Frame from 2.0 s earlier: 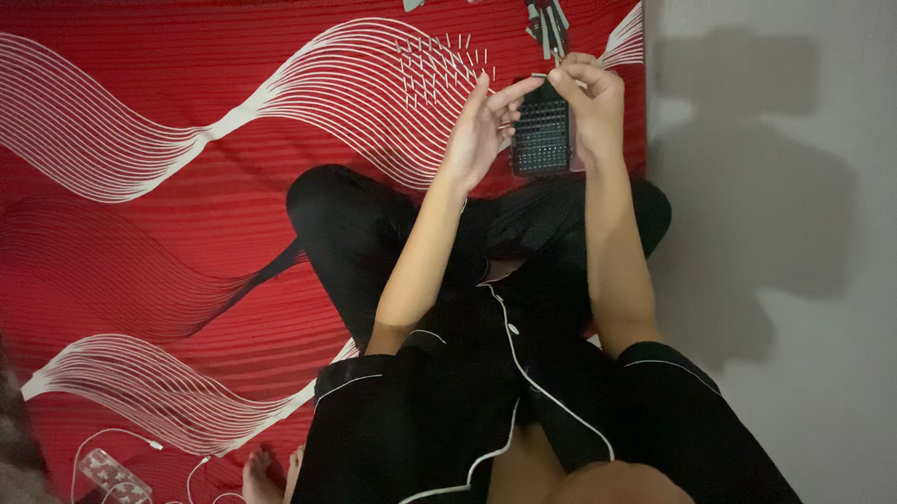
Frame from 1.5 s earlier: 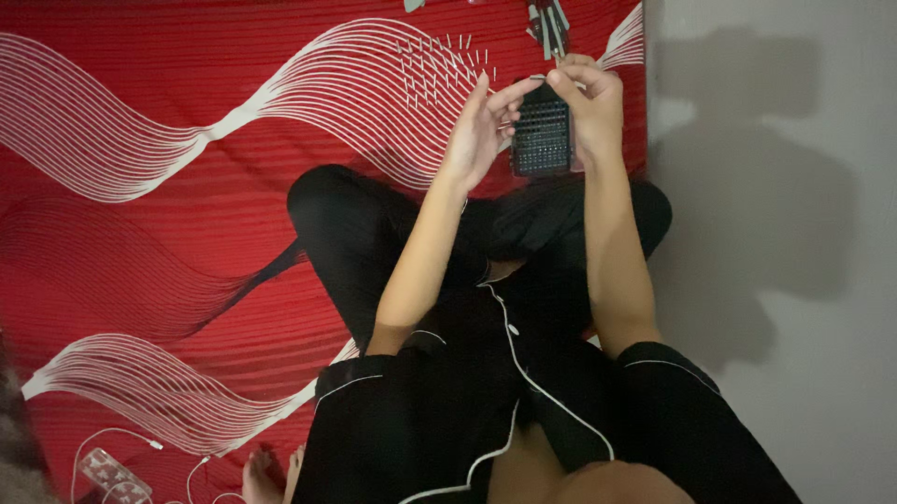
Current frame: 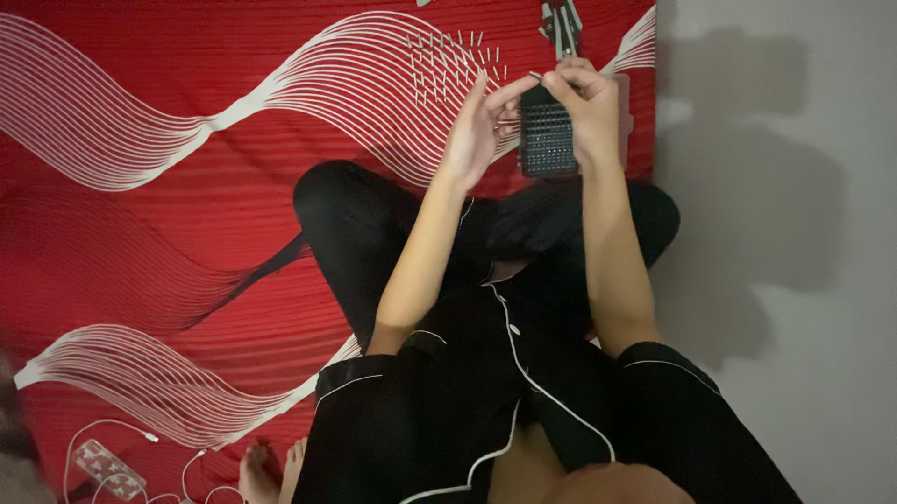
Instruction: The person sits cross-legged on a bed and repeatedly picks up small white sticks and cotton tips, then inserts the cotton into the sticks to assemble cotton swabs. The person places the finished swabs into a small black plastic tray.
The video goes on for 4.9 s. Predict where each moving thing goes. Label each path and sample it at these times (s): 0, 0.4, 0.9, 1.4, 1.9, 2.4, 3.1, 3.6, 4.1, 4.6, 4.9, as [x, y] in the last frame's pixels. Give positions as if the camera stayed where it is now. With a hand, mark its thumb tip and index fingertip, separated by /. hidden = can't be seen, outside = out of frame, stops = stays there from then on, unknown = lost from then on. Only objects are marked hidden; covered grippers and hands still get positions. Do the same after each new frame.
small silver screwdriver bit: [535, 74] [506, 67] [488, 78] [480, 94] [475, 94] [475, 92] hidden hidden hidden hidden hidden
left hand: [481, 75]/[535, 83] [449, 69]/[502, 70] [418, 73]/[462, 72] [406, 75]/[439, 64] [411, 78]/[445, 65] [406, 77]/[442, 65] [403, 93]/[435, 86] [519, 109]/[528, 101] [550, 136]/[550, 125] stops
right hand: [544, 82]/[545, 80] [512, 80]/[515, 76] [491, 79]/[489, 78] [482, 95]/[490, 98] [478, 94]/[488, 98] [475, 93]/[483, 99] [564, 83]/[575, 79] [580, 113]/[590, 108] [574, 126]/[578, 117] stops

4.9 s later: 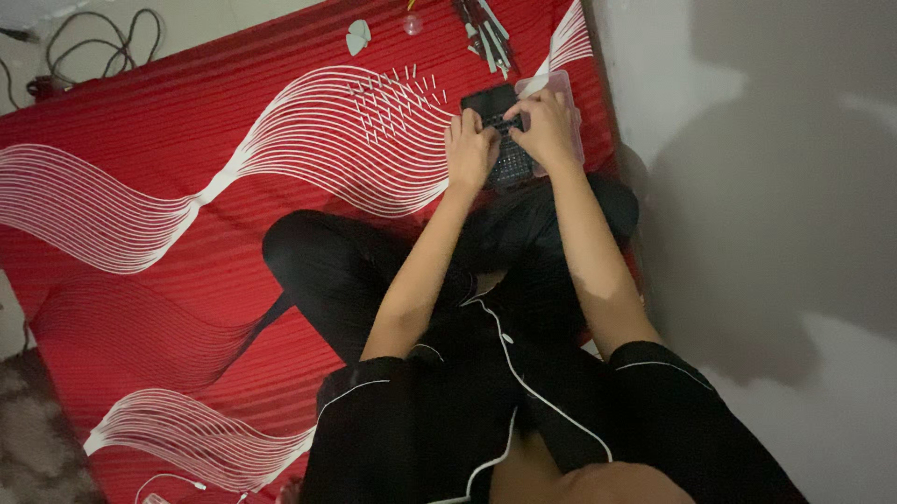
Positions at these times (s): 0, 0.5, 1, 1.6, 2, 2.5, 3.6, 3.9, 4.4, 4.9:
small silver screwdriver bit: hidden [501, 129] [490, 125] [463, 108] [462, 101] stops
left hand: [495, 142]/[492, 137] [496, 139]/[491, 130] [484, 128]/[478, 121] [422, 113]/[461, 105] [415, 107]/[460, 99] [420, 107]/[465, 101] [432, 110]/[473, 108] [463, 117]/[471, 107] [456, 112]/[464, 104] [457, 109]/[459, 98]
right hand: [512, 134]/[510, 119] [510, 137]/[504, 127] [498, 136]/[500, 120] [473, 114]/[473, 103] [471, 105]/[472, 97] stops

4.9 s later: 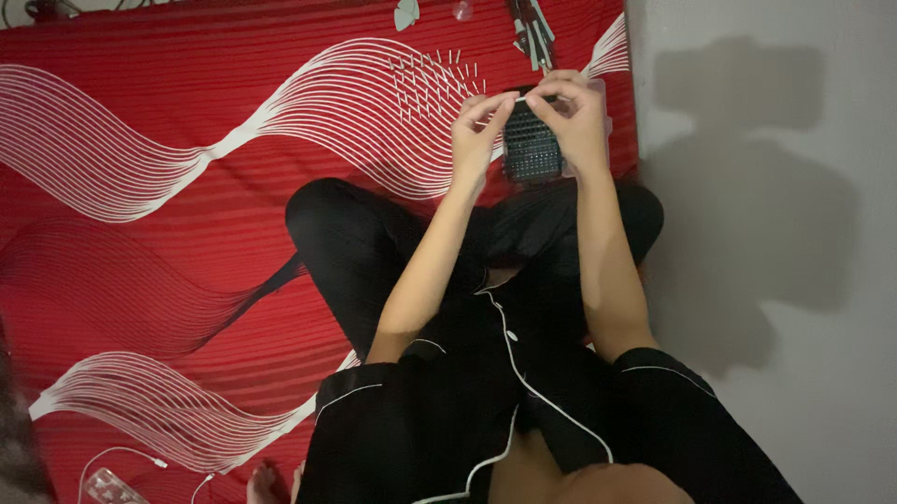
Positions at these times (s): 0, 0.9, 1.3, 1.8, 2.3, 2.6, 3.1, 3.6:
small silver screwdriver bit: [521, 98] [528, 96] [528, 95] [529, 94] [510, 98] [490, 100] [480, 100] [478, 101]
left hand: [510, 105]/[513, 94] [484, 92]/[522, 96] [484, 92]/[523, 96] [485, 91]/[524, 98] [456, 106]/[489, 103] [418, 109]/[452, 105] [407, 115]/[439, 107] [409, 118]/[445, 111]
right hand: [528, 103]/[530, 95] [534, 101]/[535, 91] [534, 98]/[536, 90] [535, 96]/[539, 92] [517, 97]/[522, 93] [496, 99]/[500, 94] [483, 104]/[486, 99] [482, 104]/[484, 99]

